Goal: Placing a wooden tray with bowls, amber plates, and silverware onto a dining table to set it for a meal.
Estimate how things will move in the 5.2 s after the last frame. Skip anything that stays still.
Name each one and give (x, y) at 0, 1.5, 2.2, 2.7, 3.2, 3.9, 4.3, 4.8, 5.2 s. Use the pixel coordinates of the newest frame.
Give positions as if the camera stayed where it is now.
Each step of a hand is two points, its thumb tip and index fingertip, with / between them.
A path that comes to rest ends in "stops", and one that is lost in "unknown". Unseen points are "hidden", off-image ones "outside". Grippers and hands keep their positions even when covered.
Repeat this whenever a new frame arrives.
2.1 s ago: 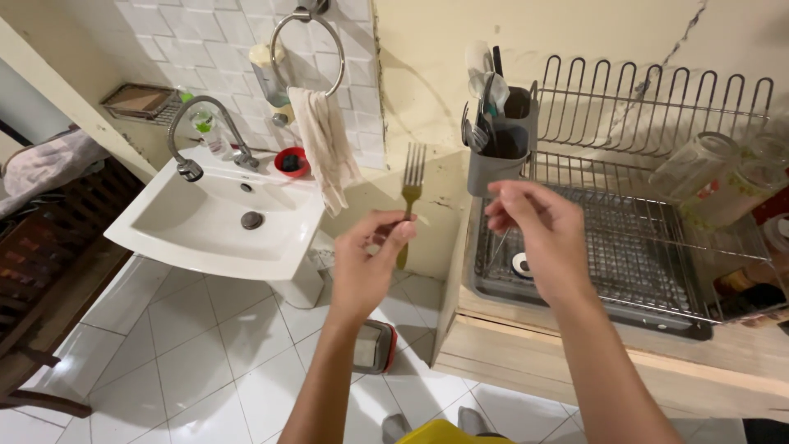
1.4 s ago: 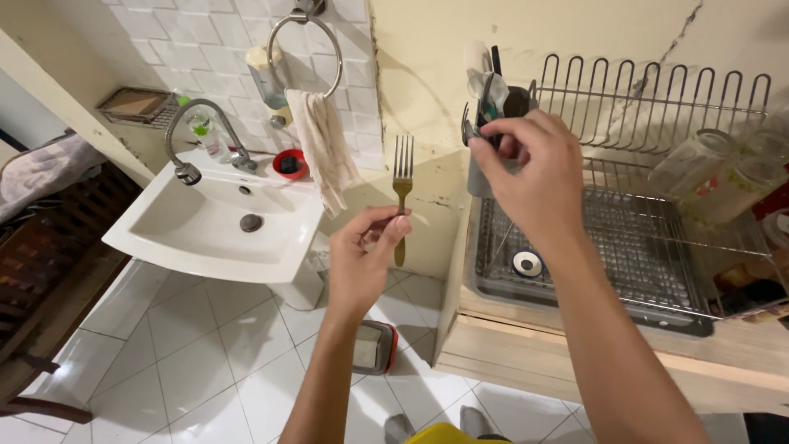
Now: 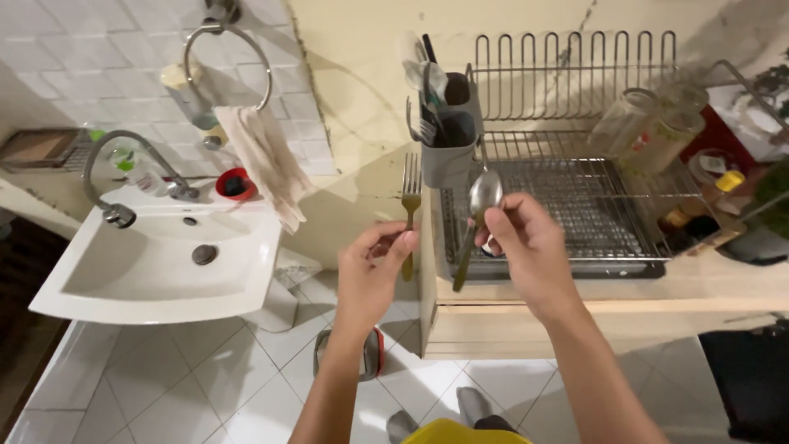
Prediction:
metal fork: (411, 215) outside hidden hidden hidden hidden hidden hidden hidden
metal spoon: (476, 226) outside hidden hidden hidden hidden hidden hidden hidden
left hand: (413, 234)/(414, 227) outside unknown
right hand: (490, 211)/(486, 219) outside unknown

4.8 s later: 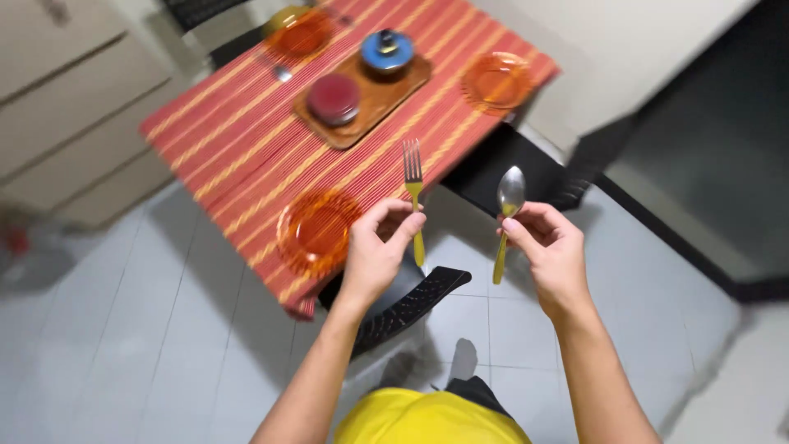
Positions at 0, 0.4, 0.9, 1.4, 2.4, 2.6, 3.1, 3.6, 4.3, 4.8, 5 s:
metal fork: (415, 202) (315, 209) (261, 236) (255, 248) (253, 237) (252, 236) (251, 232) (253, 230) (241, 235) (229, 240) (229, 240)
metal spoon: (505, 222) (416, 167) (357, 163) (343, 165) (329, 172) (329, 172) (328, 171) (329, 169) (333, 161) stops
left hand: (421, 220)/(418, 216) (323, 217)/(323, 216) (263, 233)/(259, 231) (254, 242)/(252, 243) (250, 233)/(249, 235) (249, 235)/(248, 238) (251, 230)/(249, 235) (254, 230)/(250, 234) (231, 190)/(229, 195) (157, 246)/(156, 243) (80, 300)/(84, 294)
right hand: (508, 222)/(508, 210) (416, 166)/(414, 159) (356, 160)/(356, 155) (341, 161)/(344, 156) (328, 170)/(333, 166) (327, 169)/(334, 166) (328, 172)/(334, 169) (329, 169)/(335, 167) (329, 147)/(330, 143) (255, 169)/(251, 159) (197, 207)/(192, 194)

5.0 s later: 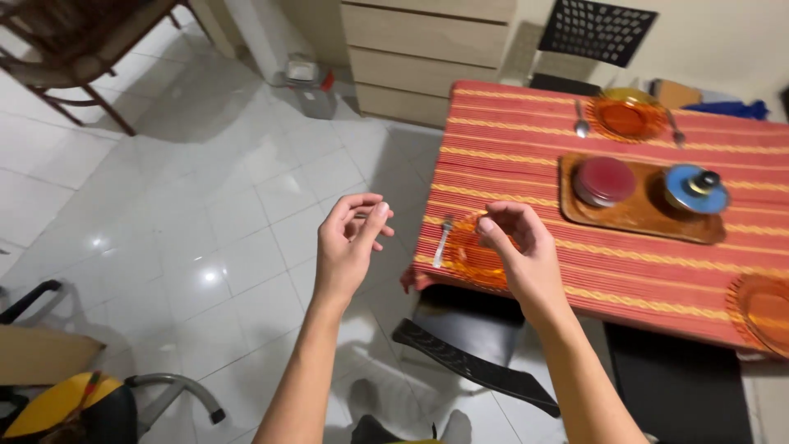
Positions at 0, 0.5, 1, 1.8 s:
left hand: (381, 207)/(380, 201) (194, 128)/(206, 126) (201, 1)/(210, 5) outside
right hand: (485, 225)/(488, 211) (304, 141)/(314, 131) (283, 13)/(289, 9) outside

